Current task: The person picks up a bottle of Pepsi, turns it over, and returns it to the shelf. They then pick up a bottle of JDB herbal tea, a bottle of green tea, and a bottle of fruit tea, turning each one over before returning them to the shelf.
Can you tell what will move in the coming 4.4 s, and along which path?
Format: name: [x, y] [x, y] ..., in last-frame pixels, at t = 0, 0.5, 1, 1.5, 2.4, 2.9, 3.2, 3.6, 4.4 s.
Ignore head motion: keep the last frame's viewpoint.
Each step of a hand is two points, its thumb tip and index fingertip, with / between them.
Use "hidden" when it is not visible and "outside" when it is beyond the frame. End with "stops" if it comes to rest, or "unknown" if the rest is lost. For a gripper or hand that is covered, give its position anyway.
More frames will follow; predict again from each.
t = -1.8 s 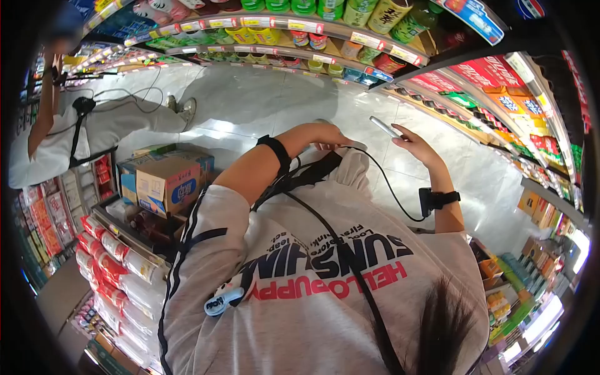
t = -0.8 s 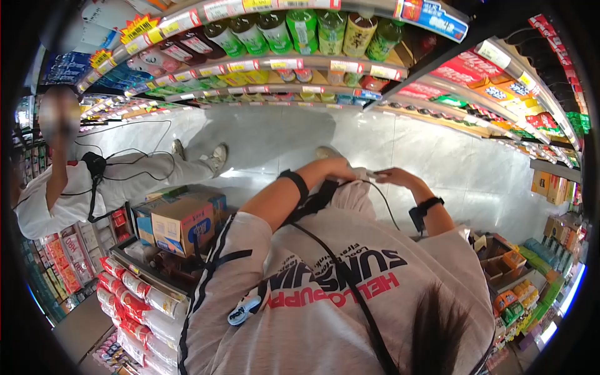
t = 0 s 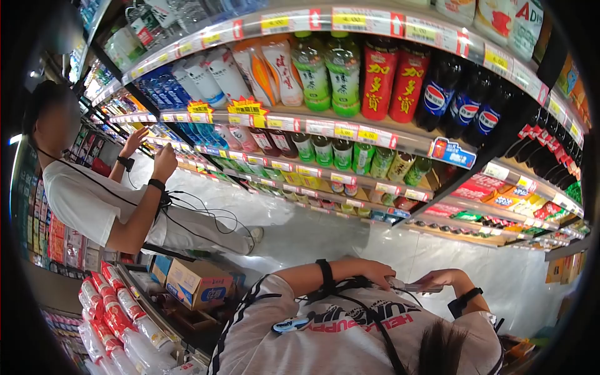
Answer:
silver smartphone: [405, 285] [420, 284] [408, 281] [397, 281] [392, 287] hidden hidden hidden hidden
left hand: [387, 289]/[391, 279] [388, 289]/[390, 281] [383, 281]/[375, 276] [384, 283]/[375, 275] [375, 286]/[382, 281] [381, 284]/[387, 278] [382, 283]/[386, 277] [371, 281]/[381, 272] [339, 295]/[335, 284]
right hand: [420, 291]/[413, 289] [425, 285]/[418, 285] [416, 285]/[407, 278] [403, 286]/[396, 279] [400, 289]/[397, 280] [385, 279]/[391, 275] [390, 281]/[391, 275] [388, 276]/[389, 275] [364, 249]/[365, 252]

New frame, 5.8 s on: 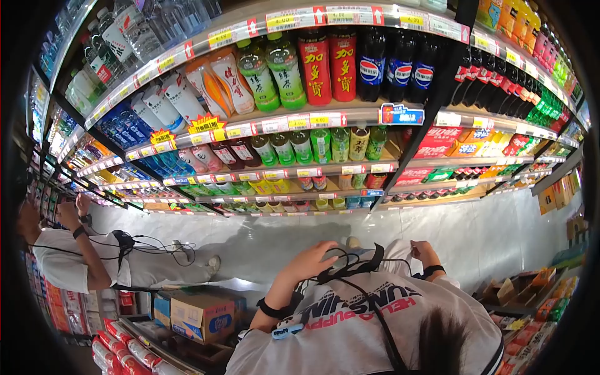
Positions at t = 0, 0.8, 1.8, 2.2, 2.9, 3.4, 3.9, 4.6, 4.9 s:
Pepsi bottle with blue cap: [371, 67] [371, 67] [373, 63] [377, 66] [379, 67] [382, 67] [383, 67] [386, 74] [404, 80]
left hand: [336, 260]/[337, 244] [350, 171]/[345, 153] [351, 174]/[344, 158] [351, 181]/[347, 166] [358, 182]/[352, 166] [363, 184]/[356, 167] [363, 184]/[358, 164] [367, 184]/[360, 161] [371, 150]/[352, 107]
right hand: [410, 242]/[409, 245] [387, 62]/[387, 41] [370, 59]/[393, 36] [373, 66]/[390, 44] [378, 66]/[396, 44] [380, 67]/[398, 45] [381, 68]/[399, 46] [387, 77]/[402, 49] [441, 72]/[425, 40]

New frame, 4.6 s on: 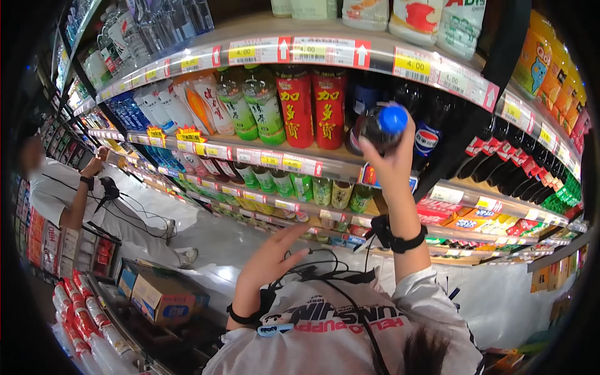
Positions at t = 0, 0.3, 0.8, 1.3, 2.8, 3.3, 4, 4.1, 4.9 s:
Pepsi bottle with blue cap: [375, 129] [384, 152] [374, 169] [371, 163] [360, 174] [319, 134] [234, 157] [219, 158] [210, 144]
left hand: [306, 255]/[308, 227] [304, 229]/[292, 176] [344, 253]/[350, 191] [366, 250]/[333, 182] [344, 275]/[326, 198] [308, 232]/[286, 163] [231, 245]/[229, 174] [222, 246]/[225, 174] [213, 229]/[216, 158]
right hand: [358, 142]/[393, 105] [414, 164]/[419, 100] [449, 139]/[393, 91] [391, 168]/[384, 116] [433, 167]/[338, 125] [364, 137]/[355, 111] [235, 179]/[271, 141] [214, 178]/[257, 141] [227, 148]/[263, 122]

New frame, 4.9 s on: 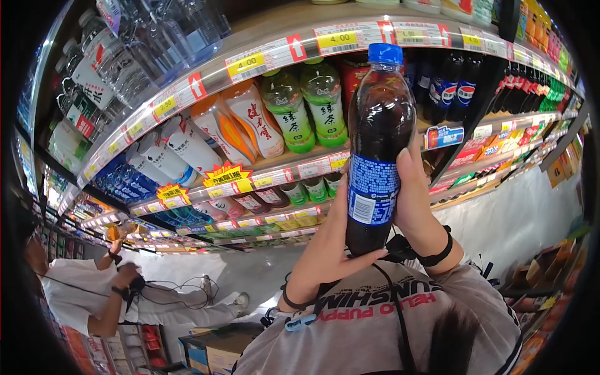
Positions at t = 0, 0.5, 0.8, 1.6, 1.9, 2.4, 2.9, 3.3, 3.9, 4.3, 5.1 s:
Pepsi bottle with blue cap: [378, 152] [396, 169] [388, 156] [455, 125] [463, 99] [448, 72] [431, 66] [425, 76] stops
red JDB herbal tea bottle: [353, 82] [353, 82] [353, 82] [353, 82] [353, 82] [353, 82] [353, 82] [353, 82] [353, 82] [383, 93] [411, 92]
left hand: [385, 251]/[343, 175] [389, 266]/[356, 182] [388, 258]/[355, 176] [402, 185]/[405, 141] [390, 130]/[386, 116] [406, 147]/[406, 132] [404, 150]/[405, 136] [398, 165]/[400, 149] [377, 197]/[382, 180] [365, 208]/[372, 189] [376, 202]/[383, 188]
right hand: [396, 149]/[390, 113] [456, 164]/[422, 120] [440, 145]/[408, 112] [495, 142]/[452, 76] [474, 123]/[476, 74] [433, 101]/[459, 63] [415, 75]/[437, 47] [414, 68]/[436, 43] [389, 62]/[391, 44] [387, 69]/[385, 47] [399, 98]/[437, 73]

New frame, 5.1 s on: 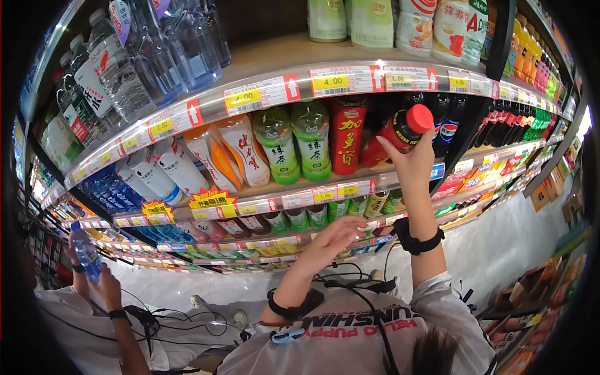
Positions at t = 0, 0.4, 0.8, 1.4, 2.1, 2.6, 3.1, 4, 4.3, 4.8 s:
red JDB herbal tea bottle: [394, 137] [430, 158] [419, 183] [384, 200] [373, 192] [372, 196] [369, 201] stops
left hand: [355, 235]/[363, 222] [349, 221]/[349, 197] [360, 272]/[367, 210] [353, 322]/[340, 220] [355, 319]/[331, 217] [353, 323]/[331, 218] [354, 323]/[327, 223] unknown
right hand: [383, 139]/[422, 114] [429, 164]/[471, 137] [477, 179]/[449, 128] [470, 165]/[414, 132] [429, 199]/[382, 153] [426, 191]/[373, 164] [410, 194]/[365, 167] [419, 194]/[367, 165] [426, 192]/[371, 167] [428, 196]/[371, 171]

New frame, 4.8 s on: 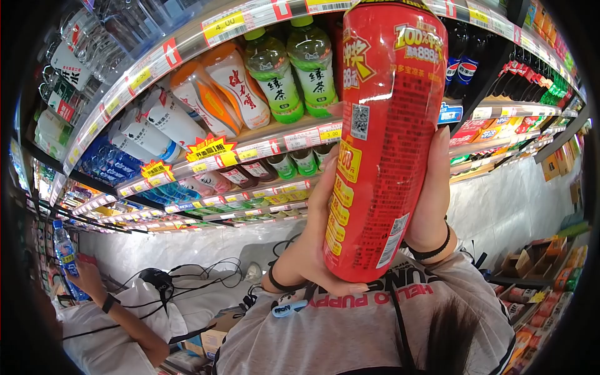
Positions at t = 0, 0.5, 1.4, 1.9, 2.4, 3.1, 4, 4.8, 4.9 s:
red JDB herbal tea bottle: [383, 136] [390, 147] [372, 185] [344, 183] [306, 148] [339, 147] [342, 148] [384, 147] [385, 147]
right hand: [465, 125]/[388, 87] [455, 131]/[393, 87] [436, 174]/[377, 119] [403, 169]/[350, 118] [460, 132]/[411, 89] outside [427, 343]/[381, 326] [412, 184]/[409, 112] [419, 185]/[411, 110]

